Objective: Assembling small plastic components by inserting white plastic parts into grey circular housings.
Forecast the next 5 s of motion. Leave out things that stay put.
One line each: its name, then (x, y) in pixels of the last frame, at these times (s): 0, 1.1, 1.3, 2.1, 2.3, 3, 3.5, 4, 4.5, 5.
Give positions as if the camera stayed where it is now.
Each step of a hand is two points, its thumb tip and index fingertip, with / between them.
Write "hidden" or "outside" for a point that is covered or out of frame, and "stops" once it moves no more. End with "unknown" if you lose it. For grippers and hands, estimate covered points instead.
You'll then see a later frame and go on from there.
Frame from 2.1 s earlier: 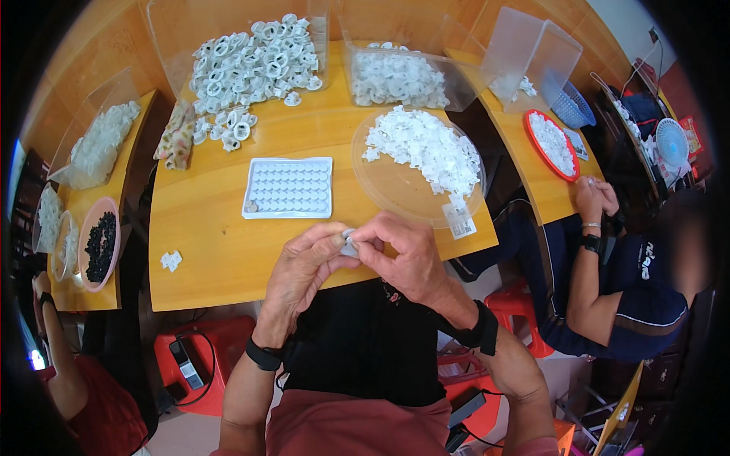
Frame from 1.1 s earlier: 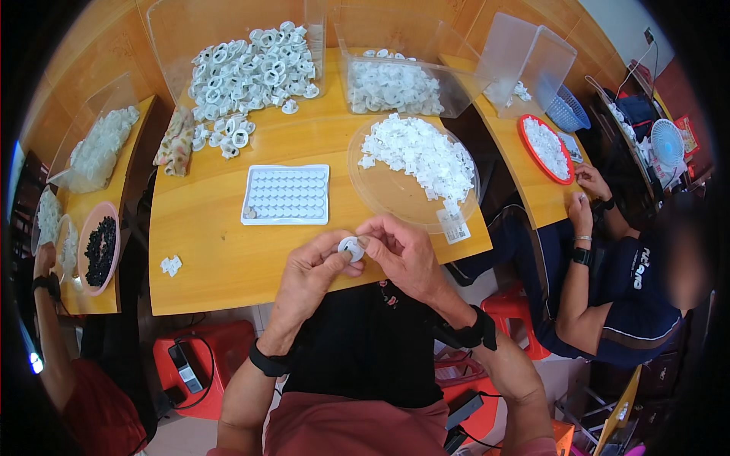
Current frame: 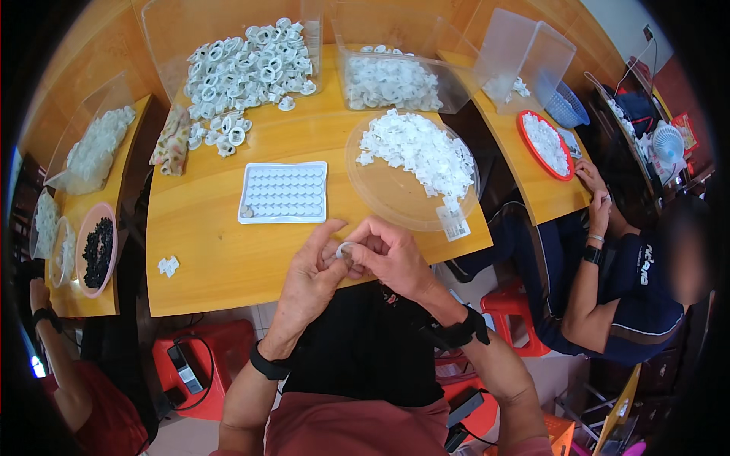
round grey-white plastic housing: (344, 251) (346, 256) (354, 255) (332, 242) (327, 247) hidden hidden hidden (336, 247) (395, 145)
left hand: (348, 260)/(344, 222) (355, 262)/(343, 219) (349, 259)/(342, 221) (328, 246)/(312, 214) (321, 241)/(304, 214) (314, 234)/(301, 208) (303, 226)/(296, 194) (304, 222)/(297, 194) (301, 238)/(305, 216) (319, 266)/(327, 255)
right hand: (350, 246)/(355, 249) (349, 244)/(355, 255) (353, 240)/(356, 250) (354, 249)/(347, 243) (350, 251)/(344, 247) (326, 221)/(328, 231) (320, 215)/(316, 220) (332, 219)/(329, 223) (342, 233)/(341, 242) (400, 129)/(392, 138)

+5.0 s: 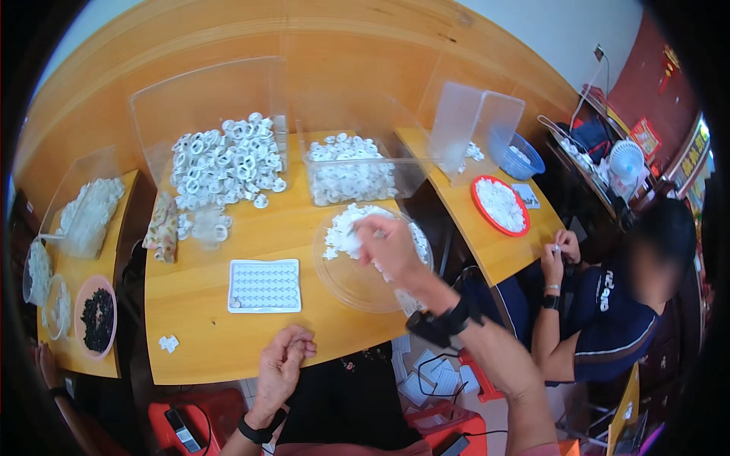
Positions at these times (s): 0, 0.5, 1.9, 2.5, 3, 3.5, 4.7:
round grey-white plastic housing: hidden hidden hidden hidden (294, 230) (295, 285) (316, 328)
handful of round plastic housings: hidden (244, 182) (235, 195) (256, 208) (264, 204) stops
left hand: (299, 343)/(305, 334) (315, 347)/(315, 336) (324, 350)/(325, 336) (327, 356)/(328, 346) (318, 351)/(321, 343) (290, 326)/(298, 315) (295, 324)/(310, 319)
right hand: (357, 227)/(352, 235) (334, 173)/(328, 171) (232, 209)/(231, 195) (253, 212)/(252, 203) (299, 234)/(306, 227) (304, 290)/(297, 280) (322, 320)/(320, 321)

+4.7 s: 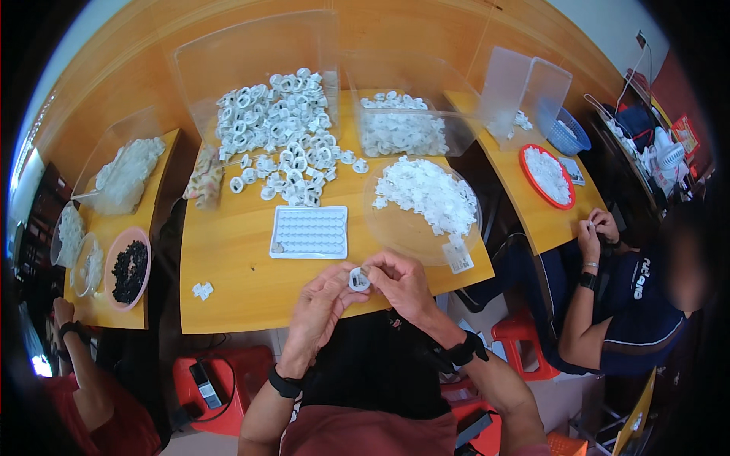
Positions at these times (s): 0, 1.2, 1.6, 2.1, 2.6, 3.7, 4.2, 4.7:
round grey-white plastic housing: (359, 279) (309, 296) (310, 297) (310, 290) (343, 282) (351, 281) stops
small silver button battery: hidden hidden hidden (318, 256) (358, 273) (371, 276) (371, 281) (356, 281)
left hand: (339, 273)/(354, 269) (297, 295)/(306, 286) (298, 297)/(307, 287) (297, 291)/(308, 281) (327, 279)/(336, 272) (335, 280)/(346, 271) stops
right hand: (366, 271)/(364, 272) (295, 250)/(290, 248) (294, 254)/(294, 254) (324, 254)/(316, 252) (365, 272)/(355, 263) (376, 277)/(368, 272) (375, 282)/(368, 275) (367, 286)/(364, 278)

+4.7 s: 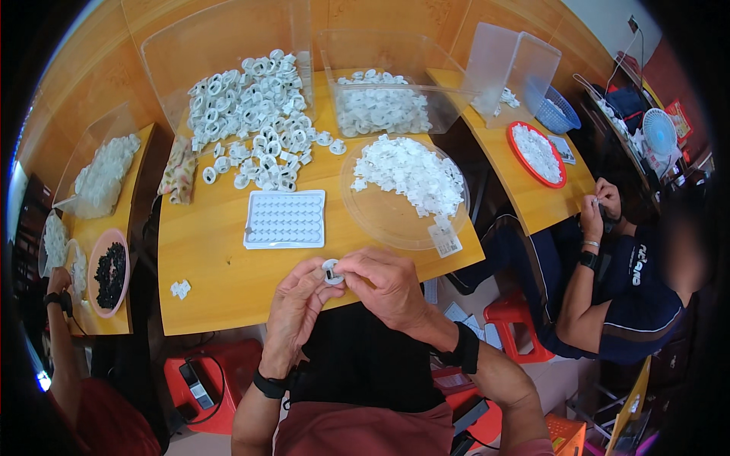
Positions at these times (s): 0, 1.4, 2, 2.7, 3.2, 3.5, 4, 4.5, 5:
round grey-white plastic housing: (332, 271) (330, 268) (312, 288) (319, 286) (341, 278) (341, 275) stops
small silver button battery: (249, 230) (249, 230) (251, 229) (322, 264) (355, 275) (351, 267) hidden hidden hidden
left hand: (315, 270)/(328, 262) (311, 267)/(323, 258) (297, 288)/(306, 277) (307, 286)/(319, 277) (327, 278)/(339, 271) (326, 275)/(338, 268) stops
right hand: (348, 275)/(344, 267) (346, 273)/(338, 262) (260, 227)/(254, 223) (330, 263)/(323, 256) (361, 277)/(357, 266) (358, 268)/(355, 262) (358, 278)/(349, 268) (357, 285)/(351, 273) (356, 282)/(352, 274)

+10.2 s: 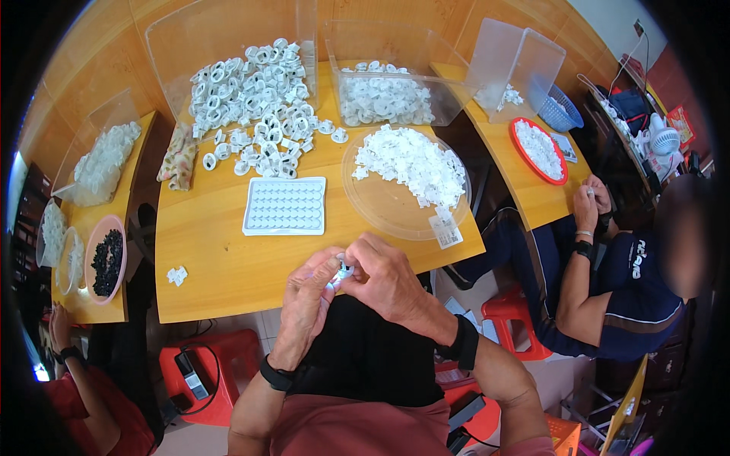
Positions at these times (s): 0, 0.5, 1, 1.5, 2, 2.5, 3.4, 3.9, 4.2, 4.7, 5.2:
round grey-white plastic housing: (344, 267) (340, 263) (347, 266) (346, 275) (353, 282) (350, 266) (358, 268) stops
left hand: (333, 261)/(345, 252) (327, 256)/(340, 249) (333, 258)/(343, 252) (344, 267)/(352, 258) (349, 269)/(359, 264) (338, 263)/(350, 256) (340, 257)/(358, 255) (342, 257)/(355, 251) (343, 257)/(356, 252) (346, 256)/(359, 253) (345, 257)/(363, 256)
right hand: (349, 274)/(356, 261) (357, 276)/(361, 254) (363, 271)/(357, 246) (363, 279)/(353, 256) (363, 282)/(362, 268) (370, 257)/(370, 250) (366, 257)/(358, 249) (360, 262)/(358, 247) (365, 258)/(360, 248) stops

